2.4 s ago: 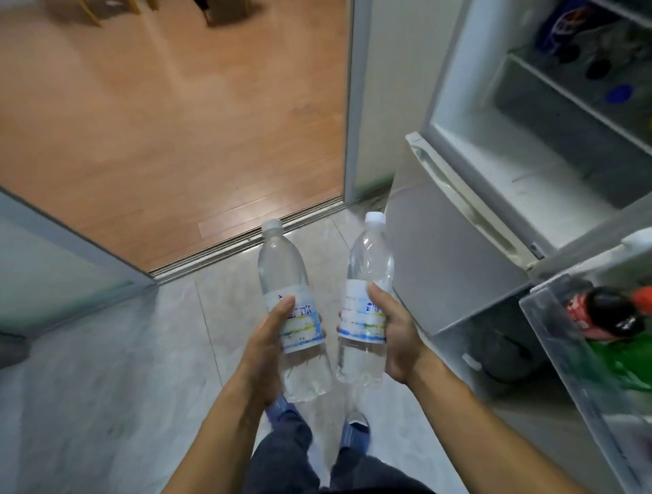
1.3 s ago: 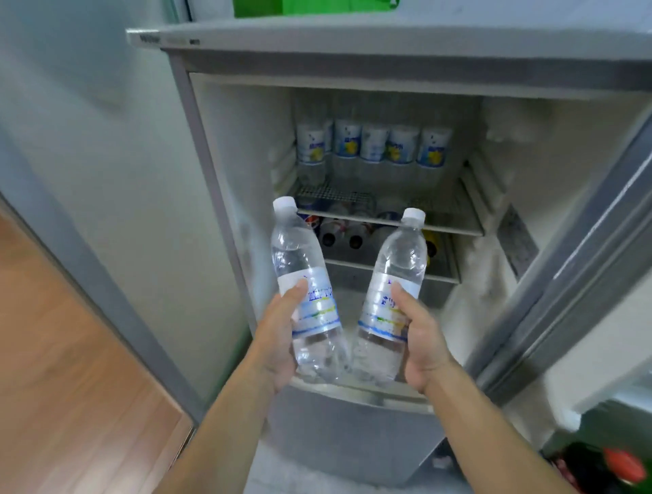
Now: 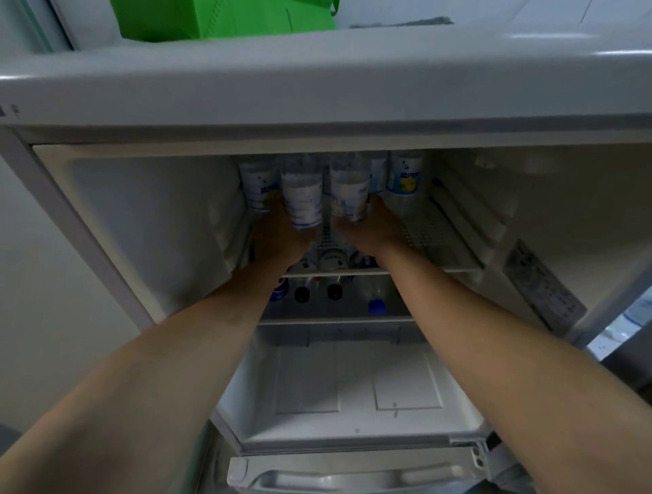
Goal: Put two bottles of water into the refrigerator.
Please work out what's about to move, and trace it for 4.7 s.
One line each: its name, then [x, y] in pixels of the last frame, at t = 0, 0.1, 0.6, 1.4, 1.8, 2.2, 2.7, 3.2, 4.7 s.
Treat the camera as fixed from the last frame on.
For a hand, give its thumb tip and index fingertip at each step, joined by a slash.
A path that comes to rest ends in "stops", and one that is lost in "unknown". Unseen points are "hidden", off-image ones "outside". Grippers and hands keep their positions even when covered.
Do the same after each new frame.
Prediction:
clear water bottle with white cap: [349, 194] [347, 193] [335, 189] [334, 192] [334, 192] hidden hidden hidden hidden
left hand: [320, 221]/[294, 206] [317, 215]/[292, 205] [307, 214]/[285, 205] [320, 266]/[329, 264] [494, 492]/outside outside outside outside outside
right hand: [332, 213]/[354, 200] [332, 210]/[356, 196] [324, 207]/[351, 183] [380, 262]/[381, 257] outside outside unknown

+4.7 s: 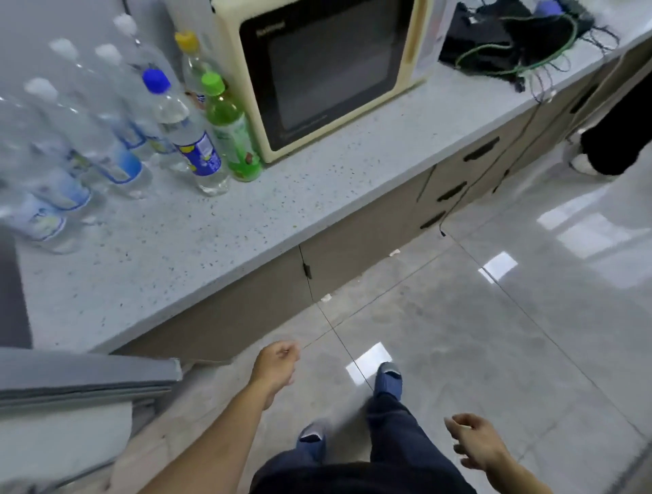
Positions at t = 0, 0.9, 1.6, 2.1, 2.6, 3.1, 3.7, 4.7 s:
clear water bottle with white cap: [28, 214] [28, 214] [10, 217] [39, 245] [114, 263] [188, 294] [257, 413] outside
clear water bottle with white cap: [100, 148] [100, 148] [92, 140] [106, 155] [156, 188] [221, 231] [274, 331] outside
left hand: [295, 349]/[299, 356] [121, 238]/[112, 232] [36, 199]/outside [43, 207]/outside [66, 236]/[73, 248] [133, 265]/[189, 260] [258, 387]/[262, 383] outside
right hand: [446, 427]/[452, 433] [196, 219]/[187, 206] [75, 159]/[85, 123] [91, 171]/[95, 138] [140, 189]/[137, 171] [187, 194]/[194, 248] [250, 323]/[257, 358] outside

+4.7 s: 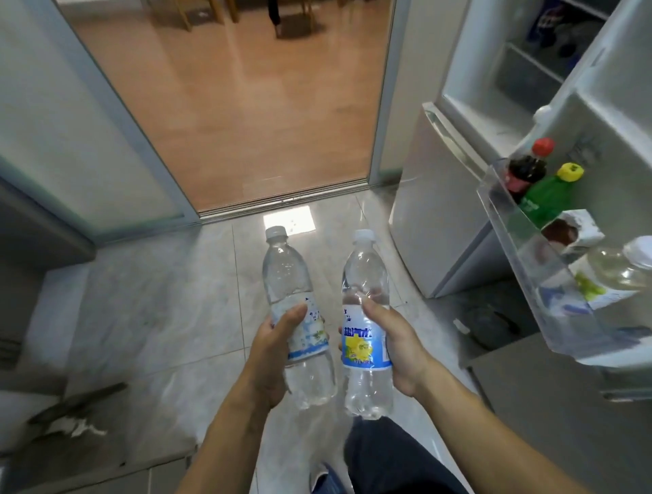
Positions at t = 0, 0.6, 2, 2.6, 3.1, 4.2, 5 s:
clear water bottle with white cap: [297, 320] [326, 144] outside outside outside outside hidden
clear water bottle with white cap: [366, 326] [377, 146] outside outside outside outside outside
left hand: [309, 310]/[316, 307] [334, 149]/[334, 161] outside outside outside outside [495, 103]/[512, 88]
right hand: [359, 303]/[343, 304] [376, 148]/[365, 162] outside outside outside outside [481, 140]/[485, 131]

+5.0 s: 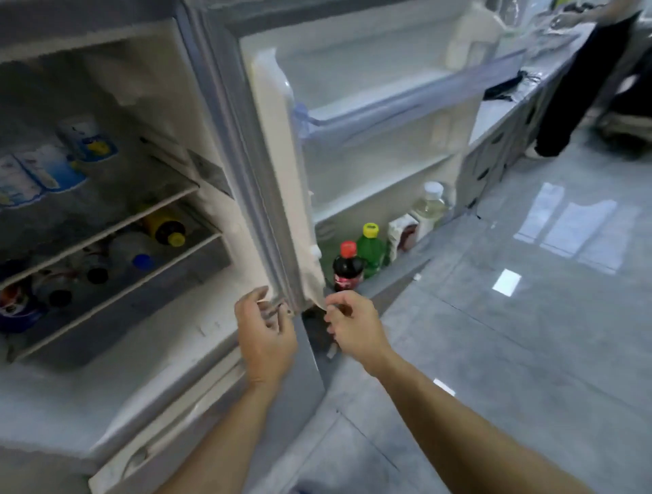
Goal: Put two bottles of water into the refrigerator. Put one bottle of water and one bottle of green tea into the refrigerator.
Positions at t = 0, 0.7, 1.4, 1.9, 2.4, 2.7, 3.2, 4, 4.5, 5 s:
left hand: [279, 305]/[267, 288] [338, 451]/[324, 449] [455, 361]/[447, 360] [482, 328]/[474, 329] [492, 263]/[493, 266] [493, 236]/[492, 239] [497, 227]/[494, 231] [403, 144]/[402, 139] [384, 142]/[377, 143] [371, 152]/[360, 156]
right hand: [330, 310]/[324, 306] outside outside outside/[651, 365] [630, 284]/[632, 285] [621, 267]/[629, 267] [540, 202]/[543, 203] [425, 107]/[418, 93] [413, 108]/[405, 101] [411, 111]/[402, 106]

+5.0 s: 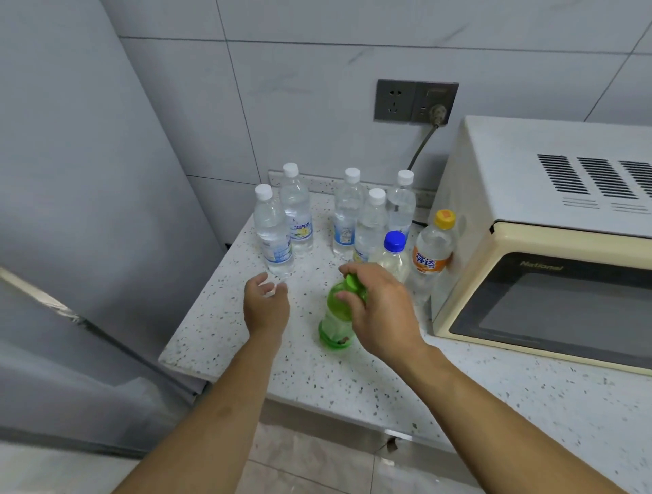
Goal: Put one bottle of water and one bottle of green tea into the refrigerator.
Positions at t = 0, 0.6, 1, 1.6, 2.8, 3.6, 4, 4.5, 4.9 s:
clear water bottle with white cap: [273, 230] [271, 226] [258, 269] [276, 378] outside outside outside outside outside
green tea bottle: [341, 313] [327, 296] [331, 297] [351, 353] outside outside outside outside outside
left hand: [279, 282]/[265, 273] [295, 234]/[266, 223] [278, 264]/[239, 260] [254, 363]/[267, 376] outside outside outside outside outside
right hand: [341, 293]/[341, 269] [305, 287]/[324, 260] [310, 308]/[331, 288] [348, 359]/[351, 343] outside outside outside outside outside

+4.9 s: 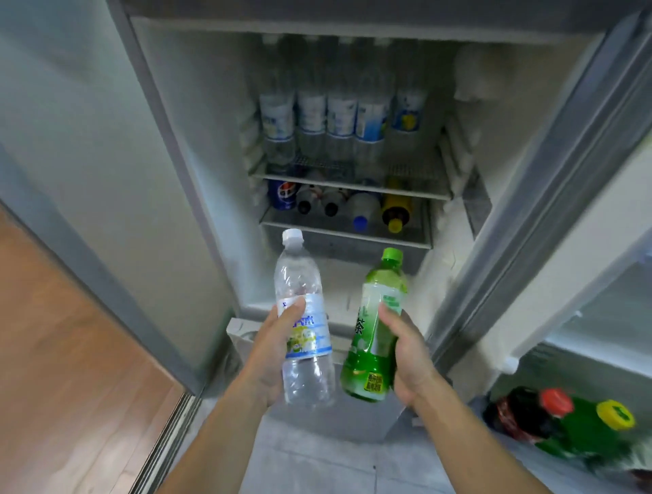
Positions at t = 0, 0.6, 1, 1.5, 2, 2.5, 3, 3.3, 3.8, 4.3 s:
clear water bottle with white cap: [304, 321] [321, 141] [329, 125] [345, 121] [348, 124] [388, 126] [398, 122] [395, 124] [398, 123] [393, 120]
green tea bottle: [376, 326] [409, 131] [425, 127] [431, 124] [428, 120] [428, 114] stops
left hand: [308, 307]/[315, 312] [338, 144]/[323, 133] [344, 126]/[327, 102] [363, 129]/[344, 101] [361, 150]/[348, 116] [391, 150]/[388, 124] [352, 163]/[363, 145] [333, 159]/[332, 150] [334, 165]/[333, 153] [338, 200]/[339, 185]
right hand: [373, 309]/[367, 310] [393, 130]/[417, 118] [409, 120]/[438, 108] [415, 133]/[434, 126] [415, 139]/[429, 137] [391, 152]/[403, 142] [374, 150]/[409, 142] [377, 148]/[407, 137] [382, 146]/[414, 137] [383, 192]/[398, 180]

